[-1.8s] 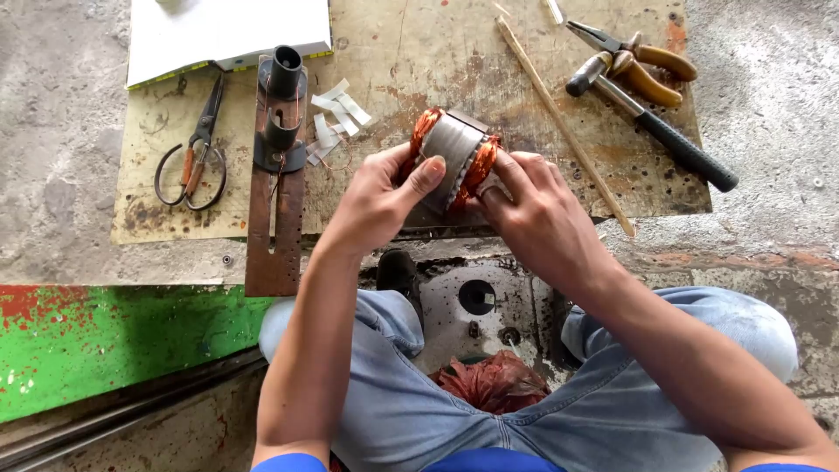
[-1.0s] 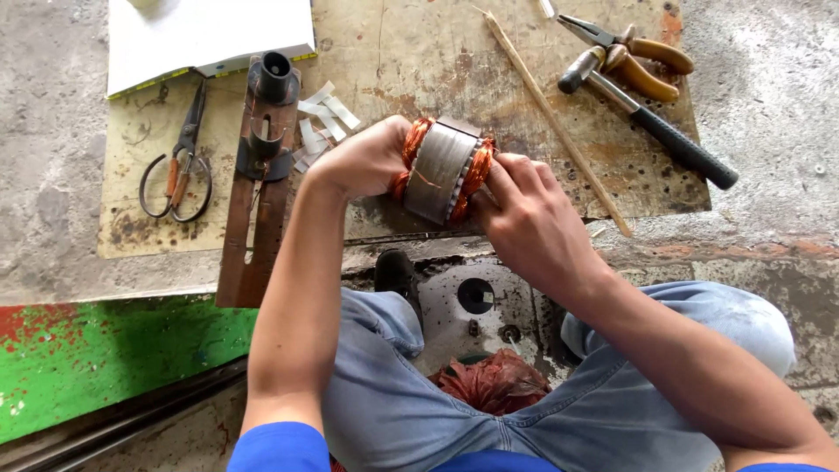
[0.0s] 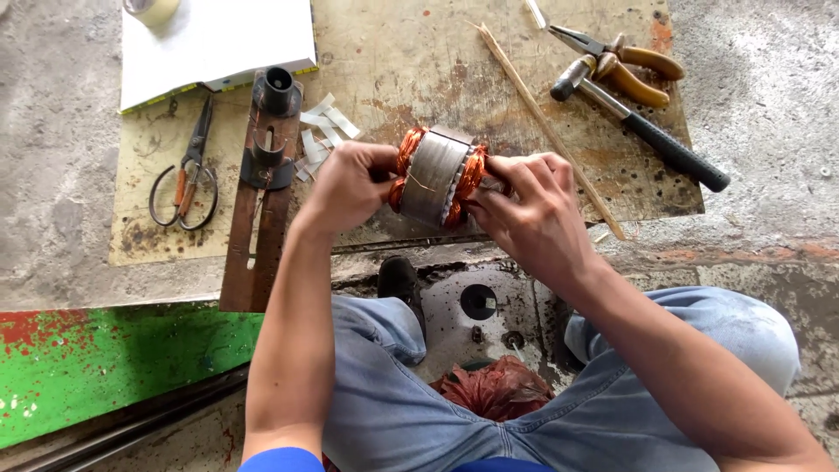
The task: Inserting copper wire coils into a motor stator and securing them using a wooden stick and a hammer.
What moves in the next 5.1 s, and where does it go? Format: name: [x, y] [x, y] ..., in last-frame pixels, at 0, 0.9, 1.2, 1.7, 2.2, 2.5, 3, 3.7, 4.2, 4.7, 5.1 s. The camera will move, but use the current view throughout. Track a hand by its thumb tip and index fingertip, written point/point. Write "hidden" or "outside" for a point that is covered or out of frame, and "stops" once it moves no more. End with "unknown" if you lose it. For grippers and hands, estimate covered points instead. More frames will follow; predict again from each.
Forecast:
left hand: [398, 184]/[415, 178] [404, 180]/[399, 190] [392, 173]/[394, 189] [399, 173]/[403, 183] [398, 180]/[403, 179] [403, 176]/[408, 178] [403, 176]/[407, 180] [404, 179]/[414, 171] [396, 178]/[408, 176] stops

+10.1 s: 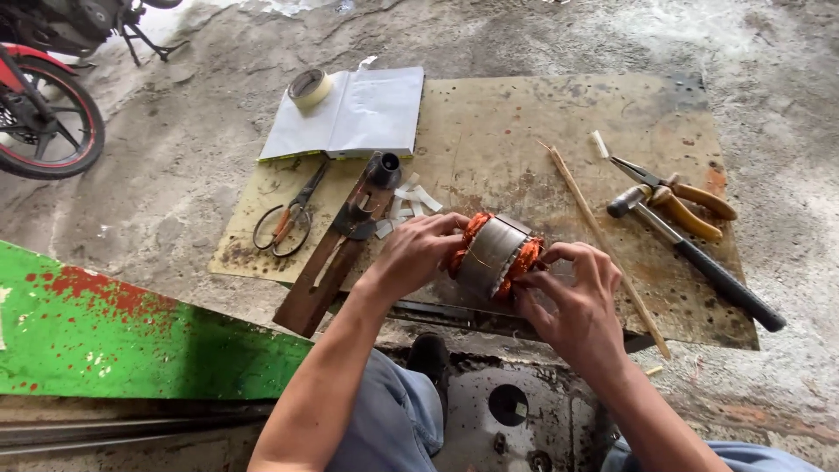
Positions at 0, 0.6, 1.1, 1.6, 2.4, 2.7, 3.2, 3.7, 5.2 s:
long wooden stick: [608, 252] [608, 252] [608, 252] [608, 252] [601, 244] [615, 218] [694, 379] [662, 390] [671, 400]
left hand: [458, 255]/[462, 253] [444, 243]/[473, 241] [461, 258]/[454, 260] [461, 254]/[464, 255] [463, 247]/[473, 247] [462, 238]/[470, 245] [470, 238]/[475, 241] [455, 239]/[463, 246] [456, 241]/[467, 246]
right hand: [524, 294]/[524, 284] [523, 301]/[526, 280] [523, 288]/[528, 281] [527, 287]/[531, 284] [620, 292]/[638, 286] [665, 264]/[666, 269] [619, 330]/[585, 316] [546, 299]/[541, 289] [564, 319]/[554, 311]

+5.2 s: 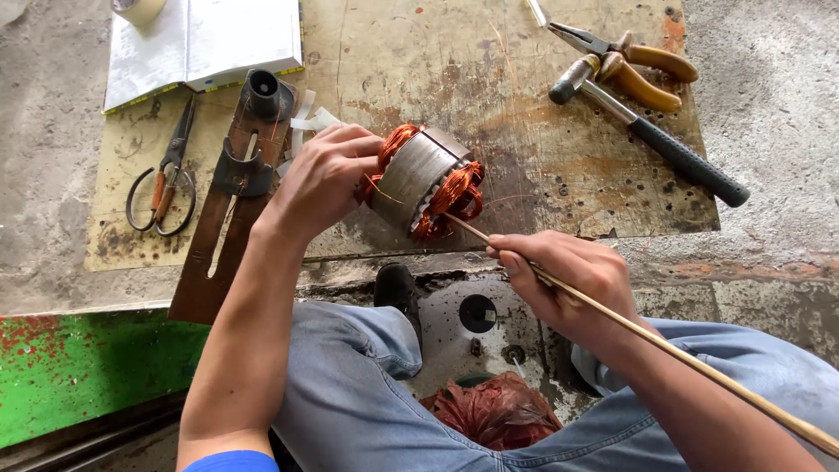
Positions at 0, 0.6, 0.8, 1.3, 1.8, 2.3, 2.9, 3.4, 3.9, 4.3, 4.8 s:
motor stator with copper coils: [422, 182] [422, 183] [421, 182] [425, 180] [424, 179] [422, 181] [425, 180] [425, 182] [401, 212] [401, 212] [420, 193]
long wooden stick: [629, 326] [608, 320] [608, 328] [615, 310] [624, 321] [611, 318] [636, 317] [577, 151] stops
left hand: [373, 173]/[386, 178] [369, 174]/[384, 178] [372, 171]/[388, 178] [378, 177]/[395, 179] [376, 173]/[379, 185] [382, 180]/[374, 189] [390, 216]/[384, 196] [391, 242]/[393, 181] [516, 427]/[502, 412] [296, 176]/[320, 168] [380, 185]/[398, 184]
right hand: [503, 255]/[491, 247] [481, 241]/[466, 228] [486, 245]/[468, 235] [512, 255]/[496, 247] [488, 248]/[474, 237] [477, 245]/[465, 236] [512, 257]/[498, 252] [565, 169]/[593, 113] [680, 195]/[627, 249] [480, 264]/[475, 249] [449, 227]/[455, 218]

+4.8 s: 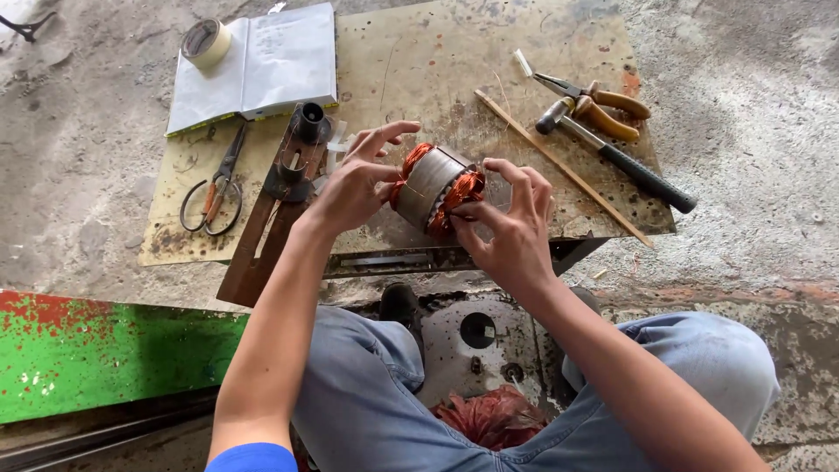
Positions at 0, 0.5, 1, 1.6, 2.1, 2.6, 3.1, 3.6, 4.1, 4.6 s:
folded white insulation strip: [523, 63] [523, 63] [523, 63] [523, 63] [523, 63] [500, 42] [470, 222] [464, 213] [457, 215] [453, 214]
left hand: [403, 187]/[418, 186] [404, 186]/[409, 189] [407, 189]/[417, 187] [417, 217]/[400, 206] [416, 223]/[418, 184] [416, 224]/[418, 188] [416, 220]/[412, 199] stops
right hand: [458, 220]/[463, 213] [462, 221]/[468, 219] [460, 216]/[462, 215] [468, 227]/[458, 217] [510, 64]/[534, 48] [513, 50]/[513, 57] [483, 236]/[476, 221] [468, 219]/[468, 210] [464, 221]/[463, 214] [463, 224]/[460, 215]

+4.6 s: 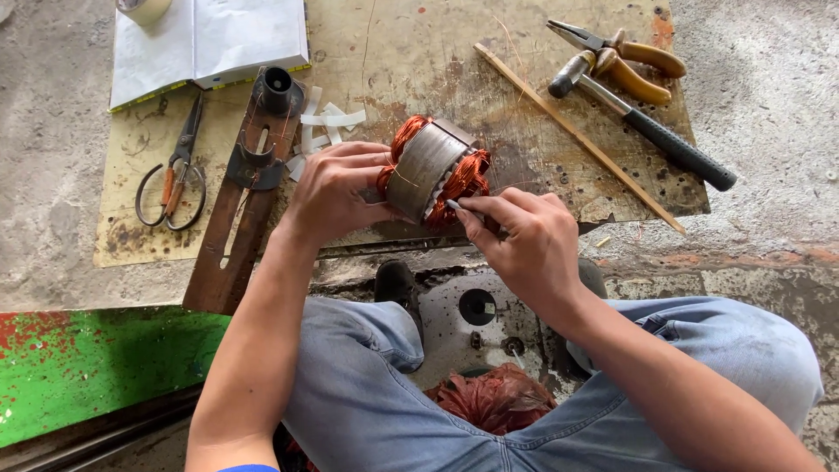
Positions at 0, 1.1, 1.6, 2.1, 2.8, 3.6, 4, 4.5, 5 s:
left hand: [408, 205]/[403, 186] [399, 202]/[404, 186] [403, 204]/[401, 186] [403, 205]/[400, 190] [378, 177]/[398, 134] [407, 160]/[417, 146] [402, 155]/[413, 151] [399, 150]/[409, 141] [394, 153]/[406, 154]
right hand: [466, 216]/[462, 206] [481, 220]/[466, 212] [471, 224]/[466, 216] [485, 231]/[460, 212] [485, 208]/[499, 185] [464, 197]/[479, 182] [470, 194]/[477, 186] [471, 219]/[460, 217] [466, 202]/[482, 211]

